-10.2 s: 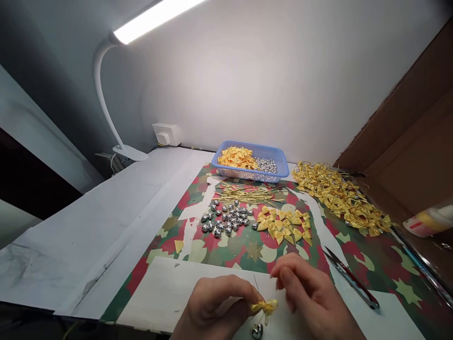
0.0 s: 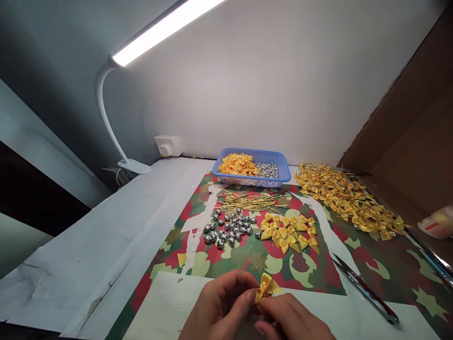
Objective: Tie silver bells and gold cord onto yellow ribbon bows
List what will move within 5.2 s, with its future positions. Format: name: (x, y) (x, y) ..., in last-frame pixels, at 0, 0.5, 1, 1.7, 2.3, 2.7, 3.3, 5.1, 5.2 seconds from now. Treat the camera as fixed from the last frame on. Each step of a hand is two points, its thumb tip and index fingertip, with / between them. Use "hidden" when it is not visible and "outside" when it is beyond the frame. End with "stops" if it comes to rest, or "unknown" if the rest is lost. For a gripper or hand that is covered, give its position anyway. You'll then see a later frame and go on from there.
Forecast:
yellow ribbon bow: (265, 288) (266, 310) (262, 300) (261, 295) stops
silver bell: hidden (264, 313) (261, 304) stops
gold cord piece: hidden hidden hidden hidden hidden (265, 200) (285, 301) (256, 322) (257, 322)
threaded sewing needle: hidden hidden (299, 256) (293, 262) (296, 260) (297, 259) (308, 264) hidden hidden
left hand: (263, 288)/(262, 298) (254, 293)/(260, 315) (252, 282)/(262, 295) (243, 223)/(250, 226) (262, 213)/(263, 206) (266, 203)/(265, 202) (253, 301)/(255, 308) (255, 306)/(249, 314) (255, 306)/(249, 314)

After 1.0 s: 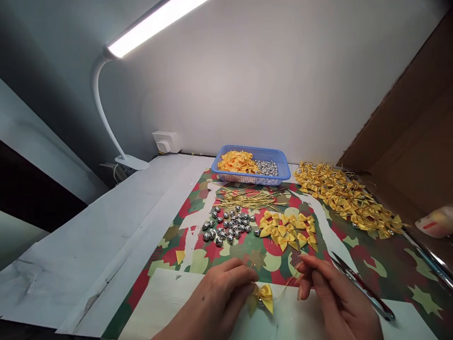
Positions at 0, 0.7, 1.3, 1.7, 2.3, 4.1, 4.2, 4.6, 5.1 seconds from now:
gold cord piece: hidden hidden hidden (264, 198) (285, 299) (256, 319) (256, 319) (253, 329) (264, 330)
threaded sewing needle: (299, 254) (293, 260) (295, 258) (296, 257) (308, 263) hidden hidden hidden hidden
left hand: (251, 279)/(261, 292) (243, 221)/(249, 224) (262, 211)/(263, 204) (266, 201)/(265, 200) (253, 299)/(254, 306) (255, 304)/(248, 311) (255, 304)/(248, 311) (257, 334)/(253, 300) (253, 310)/(262, 328)
right hand: (317, 271)/(302, 259) (307, 285)/(292, 268) unknown

